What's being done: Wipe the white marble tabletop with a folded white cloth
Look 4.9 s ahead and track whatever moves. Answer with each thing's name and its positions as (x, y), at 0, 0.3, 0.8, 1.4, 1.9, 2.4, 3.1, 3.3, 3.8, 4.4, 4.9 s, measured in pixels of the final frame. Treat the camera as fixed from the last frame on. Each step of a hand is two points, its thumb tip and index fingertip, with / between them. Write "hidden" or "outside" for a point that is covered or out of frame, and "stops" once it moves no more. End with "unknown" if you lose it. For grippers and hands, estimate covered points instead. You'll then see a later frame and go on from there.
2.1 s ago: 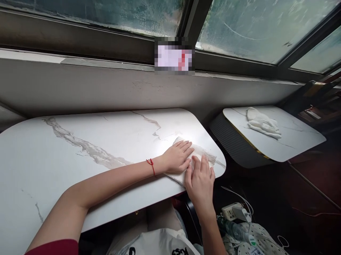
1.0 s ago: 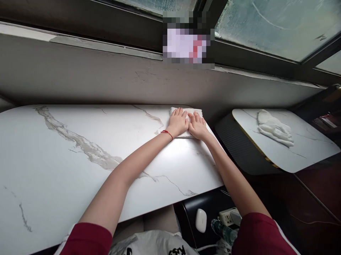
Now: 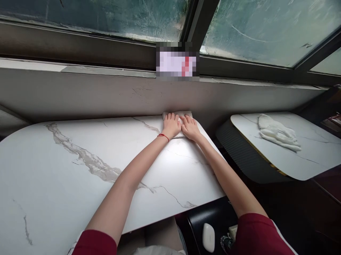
folded white cloth: (178, 124) (182, 129) (205, 159) (205, 173) (181, 152) (166, 129) (162, 127) (160, 133) (159, 180) (145, 162) (134, 142)
left hand: (178, 121)/(177, 118) (184, 128)/(181, 120) (205, 160)/(204, 147) (204, 177)/(203, 160) (182, 152)/(181, 141) (165, 130)/(162, 120) (161, 130)/(158, 120) (159, 140)/(158, 128) (152, 190)/(156, 169) (144, 165)/(144, 150) (132, 144)/(133, 135)
right hand: (183, 124)/(180, 117) (187, 130)/(185, 122) (208, 164)/(208, 152) (206, 183)/(206, 166) (185, 157)/(184, 143) (168, 130)/(167, 121) (166, 127)/(165, 119) (165, 135)/(164, 126) (160, 186)/(162, 165) (146, 166)/(148, 149) (136, 146)/(137, 133)

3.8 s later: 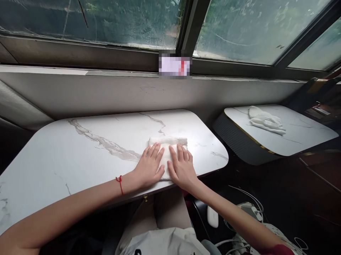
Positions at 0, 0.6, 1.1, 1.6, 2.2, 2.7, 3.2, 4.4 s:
folded white cloth: (167, 157) (154, 146) (143, 132) (134, 124) (132, 125) (118, 150) (99, 182) (79, 135)
left hand: (163, 165)/(164, 150) (154, 147)/(153, 137) (142, 133)/(141, 126) (134, 125)/(132, 119) (131, 126)/(129, 120) (113, 153)/(113, 142) (95, 189)/(93, 172) (76, 138)/(75, 133)
right hand: (169, 162)/(169, 146) (155, 149)/(156, 136) (145, 134)/(145, 125) (136, 126)/(135, 117) (133, 126)/(132, 118) (116, 153)/(117, 139) (98, 195)/(95, 169) (81, 140)/(79, 130)

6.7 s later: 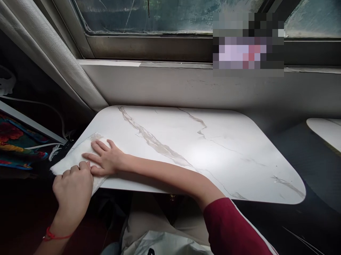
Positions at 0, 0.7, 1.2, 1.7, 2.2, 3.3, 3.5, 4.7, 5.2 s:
folded white cloth: (81, 161) (103, 123) (116, 113) (118, 111) (122, 115) (158, 159) (161, 146) (175, 113) (181, 120)
left hand: (87, 165)/(83, 173) (101, 126)/(102, 127) (112, 112)/(112, 112) (115, 109)/(110, 105) (120, 116)/(119, 115) (152, 160)/(156, 150) (158, 146)/(159, 140) (175, 111)/(173, 109) (179, 118)/(179, 116)
right hand: (88, 169)/(84, 155) (107, 128)/(105, 120) (118, 114)/(116, 108) (118, 113)/(117, 107) (123, 118)/(124, 111) (154, 173)/(158, 152) (159, 158)/(162, 140) (176, 116)/(177, 108) (181, 124)/(183, 115)

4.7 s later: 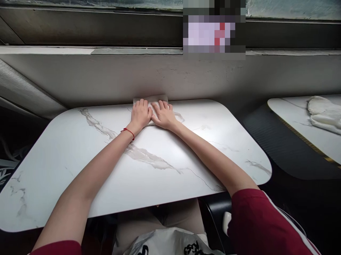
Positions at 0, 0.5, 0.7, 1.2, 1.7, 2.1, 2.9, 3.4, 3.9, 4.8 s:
folded white cloth: (150, 110) (157, 117) (167, 127) (193, 152) (205, 161) (199, 137) (190, 107) (194, 112) (232, 145) (247, 154)
left hand: (149, 108)/(148, 106) (155, 116)/(154, 113) (165, 126)/(165, 123) (190, 152)/(190, 143) (201, 169)/(204, 154) (198, 144)/(199, 131) (192, 108)/(189, 103) (195, 113)/(193, 106) (231, 150)/(232, 136) (239, 163)/(245, 150)
right hand: (151, 114)/(151, 104) (158, 123)/(159, 111) (168, 134)/(169, 121) (191, 163)/(194, 146) (200, 176)/(205, 158) (197, 148)/(201, 133) (194, 112)/(192, 103) (198, 117)/(197, 108) (228, 159)/(233, 145) (238, 166)/(243, 155)

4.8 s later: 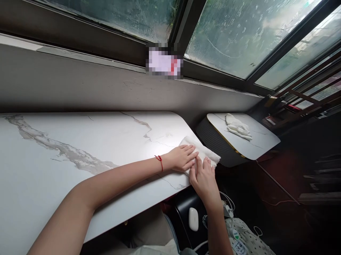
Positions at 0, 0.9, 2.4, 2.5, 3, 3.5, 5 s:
folded white cloth: (198, 156) (167, 124) (179, 185) (180, 185) (169, 172) (144, 134) (127, 152)
left hand: (194, 164)/(197, 153) (168, 131)/(168, 122) (176, 172)/(168, 169) (176, 178)/(168, 172) (167, 164)/(161, 148) (135, 130)/(133, 120) (126, 147)/(126, 134)
right hand: (193, 166)/(196, 157) (173, 127)/(169, 121) (185, 180)/(175, 168) (178, 181)/(175, 164) (165, 171)/(165, 150) (134, 136)/(140, 122) (128, 150)/(132, 144)

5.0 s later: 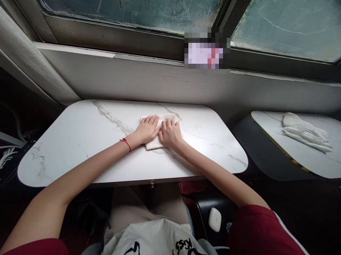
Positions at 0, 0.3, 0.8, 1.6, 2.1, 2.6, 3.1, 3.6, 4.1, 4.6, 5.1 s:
folded white cloth: (159, 132) (155, 152) (142, 162) (128, 148) (125, 128) (125, 114) (122, 110) (122, 109) (122, 116) (104, 155) (95, 162)
left hand: (159, 128)/(159, 118) (154, 148)/(157, 135) (136, 158)/(140, 141) (138, 156)/(128, 130) (133, 133)/(125, 114) (132, 118)/(124, 104) (129, 112)/(121, 102) (129, 111)/(121, 101) (127, 120)/(119, 107) (110, 158)/(100, 138) (102, 166)/(92, 144)
right hand: (160, 130)/(163, 127) (155, 150)/(159, 149) (140, 179)/(134, 150) (123, 173)/(123, 139) (121, 145)/(120, 123) (121, 127)/(119, 110) (120, 120)/(117, 106) (119, 120)/(116, 106) (118, 130)/(115, 114) (98, 180)/(93, 148) (90, 193)/(84, 156)

